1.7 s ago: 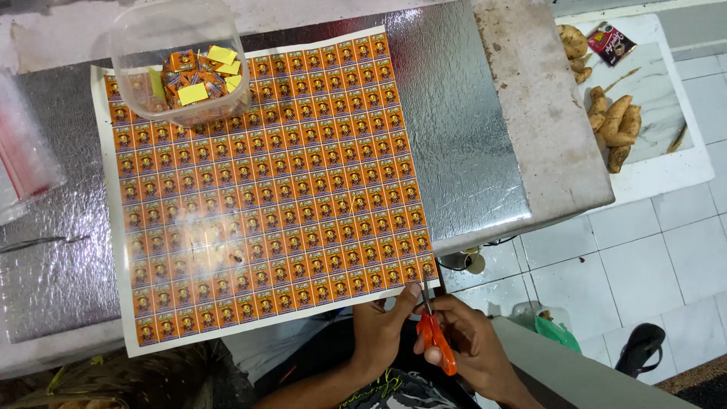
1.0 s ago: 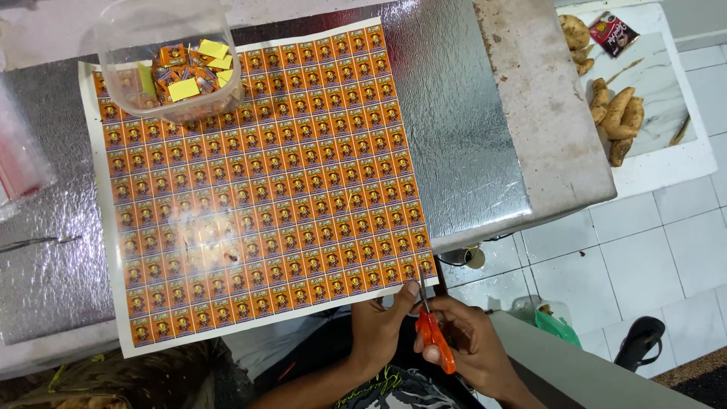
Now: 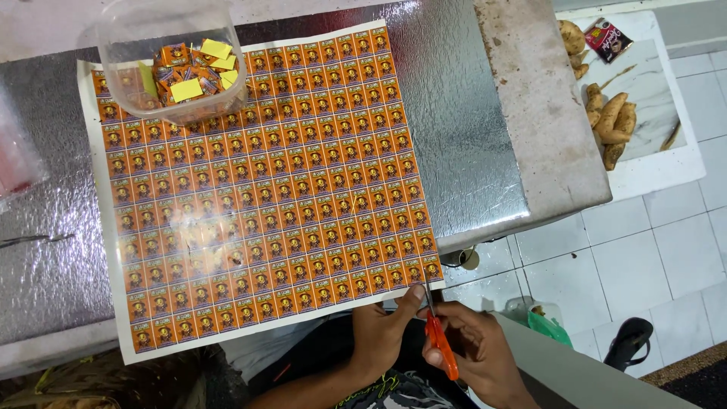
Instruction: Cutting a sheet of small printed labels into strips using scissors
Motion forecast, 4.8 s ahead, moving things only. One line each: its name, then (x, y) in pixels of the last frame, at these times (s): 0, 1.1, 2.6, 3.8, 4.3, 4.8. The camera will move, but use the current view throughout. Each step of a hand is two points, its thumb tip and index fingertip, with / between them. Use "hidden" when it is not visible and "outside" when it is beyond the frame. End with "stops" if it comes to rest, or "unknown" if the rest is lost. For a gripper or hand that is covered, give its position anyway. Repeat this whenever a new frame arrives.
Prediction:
orange-handled scissors: (435, 328) (438, 327) (449, 322) (443, 327) stops
sheet of orange printed labels: (265, 187) (268, 189) (291, 183) (272, 187) stops
left hand: (419, 291)/(420, 293) (420, 288)/(422, 299) (431, 285)/(428, 275) (425, 288)/(428, 289) (424, 288)/(422, 283) (424, 287)/(424, 279)
right hand: (425, 350)/(423, 318) (426, 350)/(430, 318) (441, 348)/(443, 312) (437, 352)/(436, 316) stops

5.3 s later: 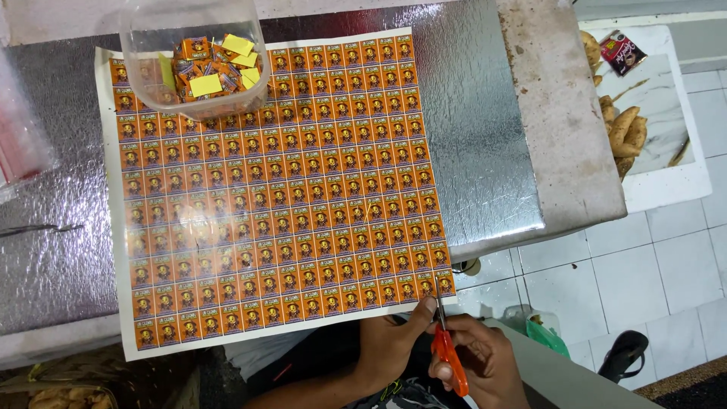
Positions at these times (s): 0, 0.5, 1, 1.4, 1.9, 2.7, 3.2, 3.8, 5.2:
left hand: (431, 302)/(430, 296) (431, 303)/(432, 309) (429, 304)/(429, 295) (429, 304)/(432, 308) (430, 304)/(431, 304) (428, 306)/(431, 305) (427, 307)/(425, 321) (425, 306)/(434, 314) (425, 305)/(427, 305)
right hand: (441, 368)/(440, 329) (436, 370)/(439, 332) (440, 369)/(439, 331) (438, 368)/(439, 331) (429, 367)/(435, 333) stops

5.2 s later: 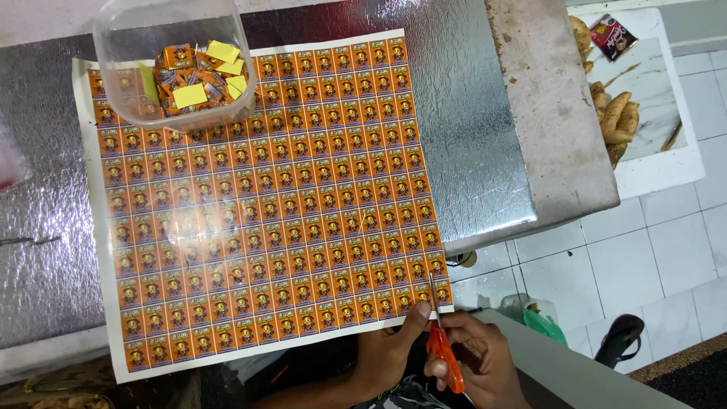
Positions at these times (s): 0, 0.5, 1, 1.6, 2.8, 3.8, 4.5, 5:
left hand: (423, 308)/(426, 307) (423, 307)/(423, 297) (423, 309)/(419, 295) (423, 311)/(426, 301) stops
right hand: (430, 367)/(435, 329) (428, 366)/(431, 329) (428, 365)/(431, 330) (427, 365)/(432, 331) (427, 363)/(433, 326) (426, 362)/(434, 326) (425, 354)/(426, 314) (424, 356)/(426, 315)

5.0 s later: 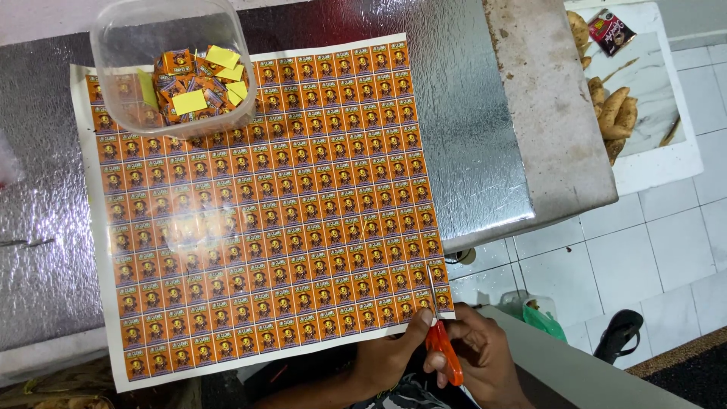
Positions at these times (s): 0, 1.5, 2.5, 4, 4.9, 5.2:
left hand: (424, 312)/(425, 305) (426, 313)/(431, 336) (425, 314)/(427, 350) (413, 303)/(424, 302) (413, 306)/(427, 302) (415, 307)/(436, 314)

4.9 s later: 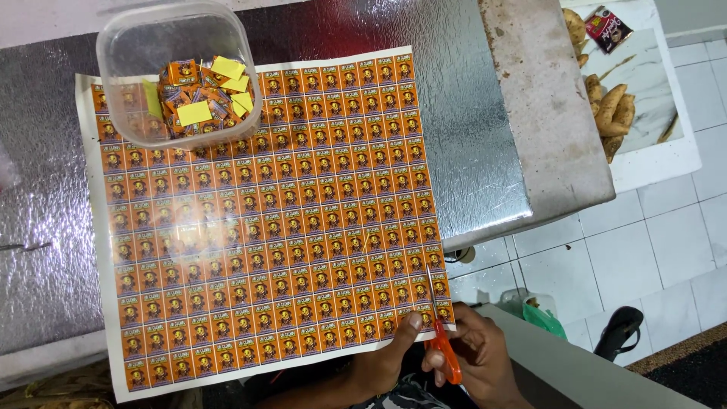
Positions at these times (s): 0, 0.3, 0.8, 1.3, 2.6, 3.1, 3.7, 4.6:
orange-handled scissors: (441, 333) (440, 334) (440, 325) (439, 323) (450, 348) (440, 324) stops
left hand: (413, 313)/(427, 309) (415, 314)/(436, 321) (418, 316)/(424, 346) (418, 316)/(432, 342) (417, 319)/(437, 318) (417, 319)/(423, 325) (423, 323)/(434, 292) (426, 325)/(444, 354)
right hand: (424, 354)/(426, 317) (424, 354)/(426, 319) (429, 349)/(426, 310) (430, 344)/(423, 302) (449, 378)/(425, 346) (431, 348)/(417, 325) (425, 343)/(414, 316) (423, 340)/(415, 311)

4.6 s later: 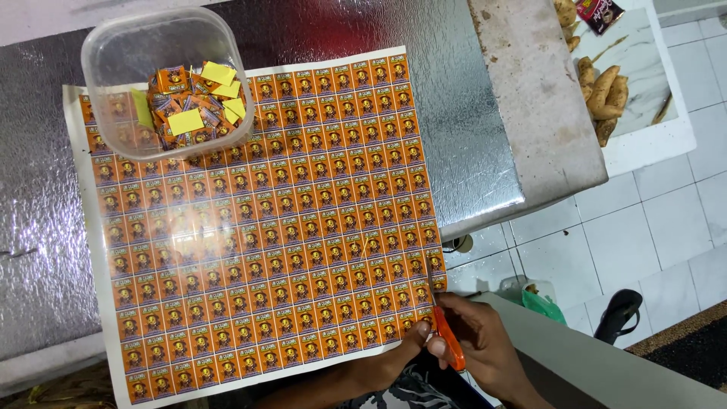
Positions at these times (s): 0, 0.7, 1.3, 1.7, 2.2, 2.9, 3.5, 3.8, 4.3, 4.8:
left hand: (428, 324)/(447, 352) (430, 326)/(448, 357) (431, 327)/(447, 358) (427, 326)/(448, 356) (425, 324)/(447, 360) (425, 326)/(445, 362) (426, 325)/(448, 357) (426, 324)/(446, 360) (429, 325)/(445, 365) (425, 326)/(440, 366)

